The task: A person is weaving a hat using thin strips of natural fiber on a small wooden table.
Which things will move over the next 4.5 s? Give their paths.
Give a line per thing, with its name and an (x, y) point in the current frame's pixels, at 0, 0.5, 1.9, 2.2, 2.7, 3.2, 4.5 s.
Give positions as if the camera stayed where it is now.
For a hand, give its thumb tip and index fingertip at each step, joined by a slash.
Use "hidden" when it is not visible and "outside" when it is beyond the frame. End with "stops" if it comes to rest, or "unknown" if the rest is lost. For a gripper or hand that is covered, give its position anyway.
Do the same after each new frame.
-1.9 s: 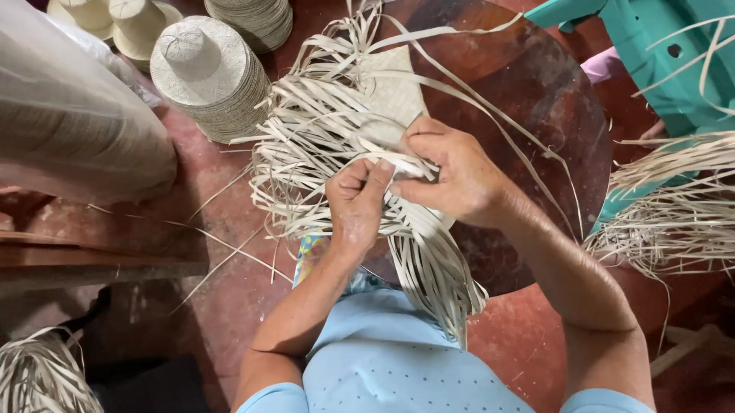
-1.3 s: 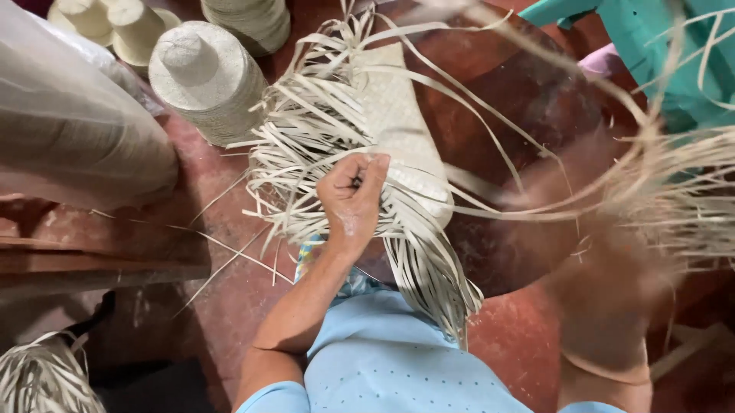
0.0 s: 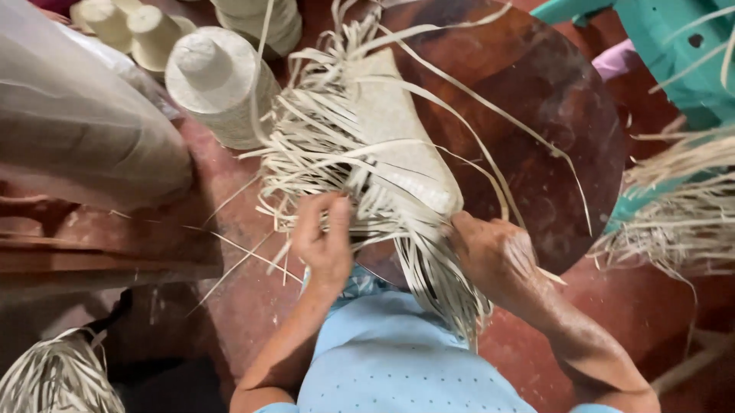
partly woven straw hat: (379, 155) (391, 137) (396, 171) (393, 170) (393, 168) (415, 160) (419, 163)
left hand: (337, 194)/(336, 190) (406, 147)/(396, 159) (270, 196)/(283, 205) (307, 253)/(333, 271) (258, 141)/(296, 141) (281, 127)/(294, 123) (333, 262)/(333, 255)
right hand: (445, 233)/(462, 242) (480, 188)/(461, 182) (475, 225)/(491, 192) (480, 228)/(503, 192) (488, 226)/(497, 200) (506, 232)/(518, 210) (501, 238)/(504, 212)

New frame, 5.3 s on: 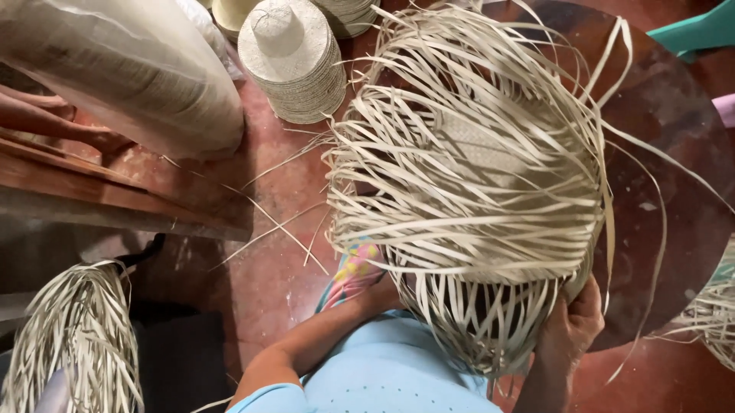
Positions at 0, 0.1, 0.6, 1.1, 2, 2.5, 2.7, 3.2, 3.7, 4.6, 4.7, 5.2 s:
partly woven straw hat: (482, 184) (482, 183) (487, 183) (481, 181) (460, 188) (477, 197) (466, 188) (461, 185) (512, 217) (594, 208) stops
left hand: (405, 279)/(417, 265) (400, 278)/(411, 263) (377, 262)/(389, 247) (413, 272)/(422, 255) (400, 341)/(394, 335) (459, 294)/(442, 202) (444, 287)/(426, 201) (398, 283)/(375, 208) (319, 145)/(356, 159) (410, 75)/(417, 69) (443, 149)/(454, 155) (546, 207)/(548, 206)
right hand: (559, 284)/(574, 262) (556, 279)/(572, 264) (570, 279)/(571, 273) (556, 273)/(560, 280) (555, 293)/(605, 269) (607, 264)/(640, 218) (687, 265)/(704, 245) (523, 234)/(586, 171) (616, 336)/(674, 252) (537, 282)/(637, 254) (544, 289)/(639, 253) (582, 291)/(634, 252)

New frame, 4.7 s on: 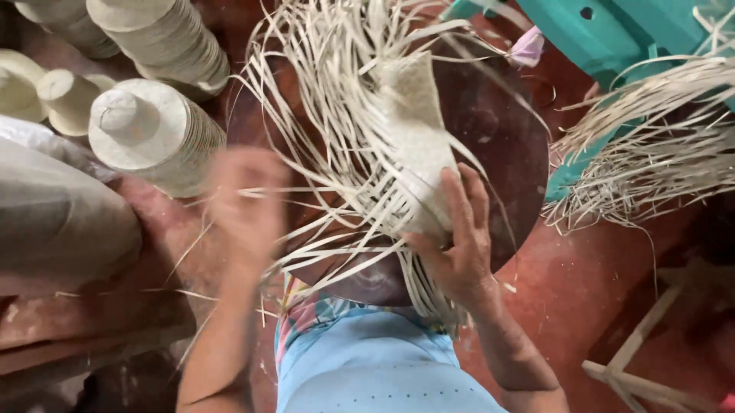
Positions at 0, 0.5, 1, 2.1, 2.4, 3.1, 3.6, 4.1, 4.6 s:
partly woven straw hat: (408, 155) (409, 157) (392, 150) (393, 153) (393, 154) (390, 156) (384, 158) (392, 155) (392, 155)
left hand: (271, 160)/(282, 161) (378, 169)/(386, 167) (399, 181)/(382, 176) (389, 168)/(390, 178) (369, 182)/(372, 197) (254, 252)/(252, 256) (336, 213)/(320, 198) (374, 179)/(372, 197) (42, 209)/(5, 214)
right hand: (408, 232)/(449, 172) (430, 220)/(444, 173) (404, 171)/(393, 168) (404, 163)/(390, 162) (401, 166)/(390, 164) (398, 164)/(396, 173) (387, 170)/(388, 176) (394, 171)/(394, 177) (396, 166)/(392, 173)

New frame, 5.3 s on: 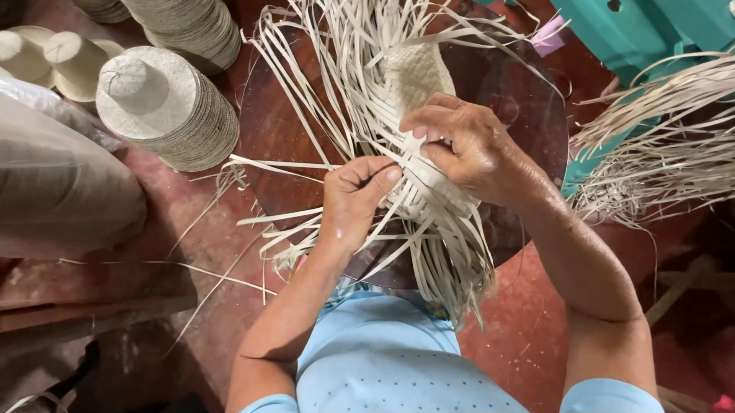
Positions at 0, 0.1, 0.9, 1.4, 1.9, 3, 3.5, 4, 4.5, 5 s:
left hand: (401, 170)/(400, 168) (404, 175)/(403, 169) (409, 183)/(410, 178) (413, 182)/(415, 171) (413, 175)/(418, 178) (407, 159)/(411, 177) (404, 163)/(406, 180) (401, 161)/(407, 170) (411, 146)/(398, 181) (396, 152)/(381, 181)
right hand: (424, 145)/(401, 131) (421, 146)/(400, 132) (419, 215)/(440, 197) (419, 189)/(433, 186) (422, 156)/(404, 172) (409, 189)/(440, 196) (435, 181)/(451, 171) (437, 171)/(464, 186) (392, 163)/(394, 173) (400, 125)/(411, 140)

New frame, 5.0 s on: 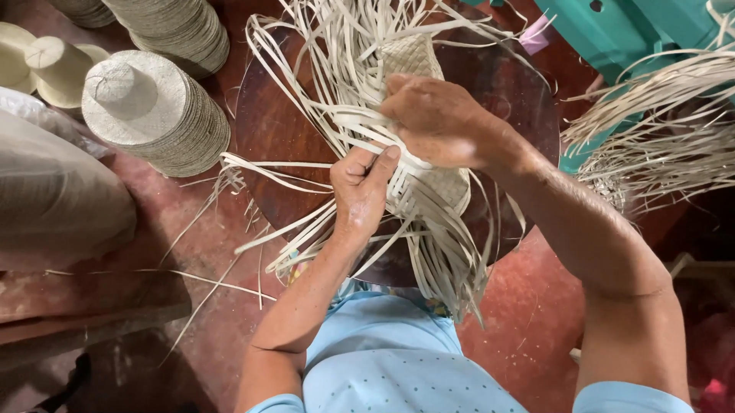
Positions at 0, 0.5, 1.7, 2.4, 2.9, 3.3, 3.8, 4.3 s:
partly woven straw hat: (408, 135) (405, 136) (421, 137) (427, 131) (425, 132) (422, 131) stops
left hand: (395, 150)/(381, 179) (393, 149)/(376, 175) (406, 146)/(381, 180) (409, 142)/(383, 178) (408, 146)/(407, 164) (400, 137)/(401, 148) (235, 12)/(204, 34) (394, 164)/(395, 163)
right hand: (398, 124)/(410, 138) (395, 137)/(421, 138) (436, 242)/(430, 223) (519, 190)/(517, 165) (449, 217)/(483, 166) (453, 220)/(478, 222) stops

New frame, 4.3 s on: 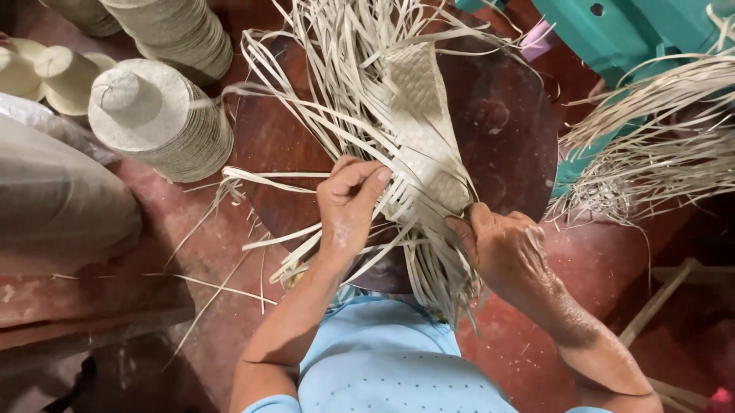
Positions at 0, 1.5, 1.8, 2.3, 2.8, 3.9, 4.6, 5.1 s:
left hand: (390, 171)/(391, 169) (392, 167)/(386, 162) (393, 168)/(387, 163) (394, 169)/(387, 165) (407, 170)/(402, 168) (397, 172)/(388, 186) (398, 169)/(412, 175) (396, 156)/(391, 159)
right hand: (452, 225)/(479, 232) (440, 176)/(441, 180) (423, 181)/(404, 198) (435, 165)/(429, 162) (435, 160)/(428, 158) (686, 43)/(671, 61) (416, 186)/(416, 177) (418, 175)/(409, 166)

